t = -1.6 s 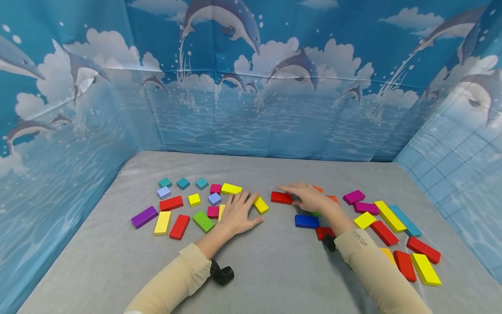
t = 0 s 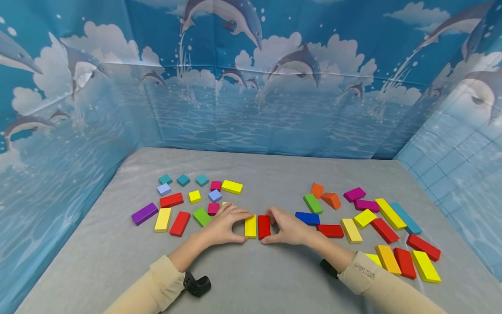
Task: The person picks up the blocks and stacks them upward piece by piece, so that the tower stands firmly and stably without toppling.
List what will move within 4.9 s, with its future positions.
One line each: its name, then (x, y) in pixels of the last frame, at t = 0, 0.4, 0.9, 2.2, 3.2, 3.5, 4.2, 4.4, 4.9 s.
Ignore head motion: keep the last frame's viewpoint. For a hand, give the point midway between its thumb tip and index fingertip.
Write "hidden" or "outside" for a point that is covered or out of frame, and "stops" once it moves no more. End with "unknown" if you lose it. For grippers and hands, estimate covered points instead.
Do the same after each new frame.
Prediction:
blue rectangular block: (308, 218) (308, 218) (308, 218) (312, 218) (304, 224) (299, 224) (276, 228) stops
green rectangular block: (313, 203) (313, 203) (313, 203) (313, 203) (313, 203) (311, 205) (293, 224) (292, 226) (285, 227)
left hand: (258, 226) (258, 227) (258, 227) (323, 222) (313, 224) (304, 224) (283, 227) stops
right hand: (271, 230) (268, 231) (268, 231) (323, 203) (322, 204) (320, 206) (302, 226) (300, 228) (294, 231)

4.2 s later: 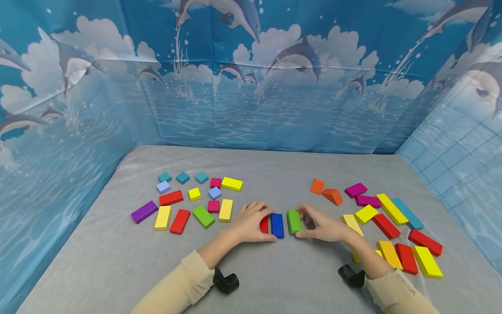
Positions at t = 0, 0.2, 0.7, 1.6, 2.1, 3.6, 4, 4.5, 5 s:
red rectangular block: (336, 227) (336, 227) (336, 227) (336, 227) (336, 227) (272, 203) (263, 202) (260, 203) (259, 205)
left hand: (284, 225) (281, 225) (280, 225) (282, 224) (281, 221) (261, 228) stops
right hand: (303, 223) (300, 226) (294, 228) (295, 228) (300, 222) (285, 208) (274, 205) stops

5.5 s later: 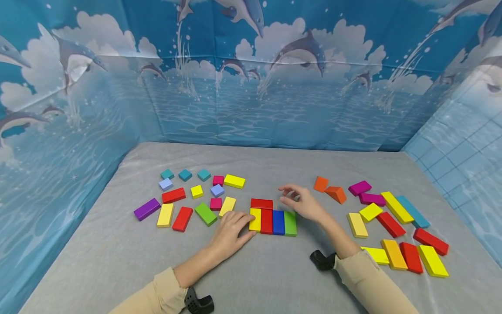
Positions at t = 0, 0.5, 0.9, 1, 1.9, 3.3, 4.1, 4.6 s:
pale yellow rectangular block: (358, 225) (358, 225) (357, 225) (357, 225) (302, 205) (283, 206) stops
right hand: (288, 195) (346, 213) (363, 229) (363, 229) (316, 209) (295, 205) (336, 193) (378, 223)

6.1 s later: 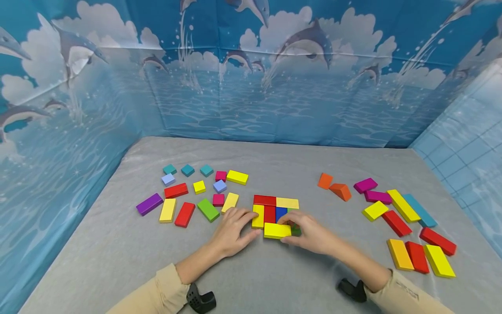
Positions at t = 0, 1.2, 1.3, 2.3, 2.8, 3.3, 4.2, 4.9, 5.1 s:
yellow rectangular block: (277, 230) (263, 234) stops
orange-yellow rectangular block: (400, 254) (400, 254) (400, 254) (400, 254) (399, 254) (393, 248) (328, 230) (291, 236) (290, 237)
right hand: (288, 234) (275, 237) (281, 231) (398, 244) (406, 255) (400, 250) (336, 233) (301, 240) (300, 241)

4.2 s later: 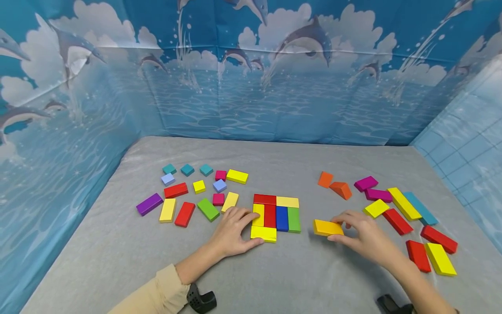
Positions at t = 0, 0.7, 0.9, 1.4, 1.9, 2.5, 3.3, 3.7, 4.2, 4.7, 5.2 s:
orange-yellow rectangular block: (328, 229) (291, 235) stops
yellow rectangular block: (376, 208) (376, 208) (376, 208) (376, 208) (376, 208) (376, 207) (353, 195) (288, 204) (266, 212) stops
right hand: (336, 232) (301, 239) (300, 240) (300, 240) (324, 209) (384, 207) (362, 197) (297, 208) (274, 215) stops

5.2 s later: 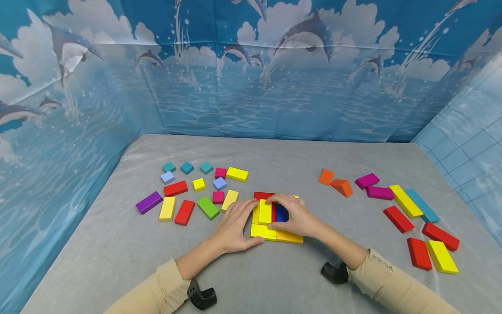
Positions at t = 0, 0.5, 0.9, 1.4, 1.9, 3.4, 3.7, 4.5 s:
red rectangular block: (398, 219) (398, 219) (398, 219) (398, 219) (399, 219) (289, 213) stops
right hand: (274, 215) (274, 215) (292, 206) (386, 206) (406, 220) (298, 217) (297, 216) (352, 183)

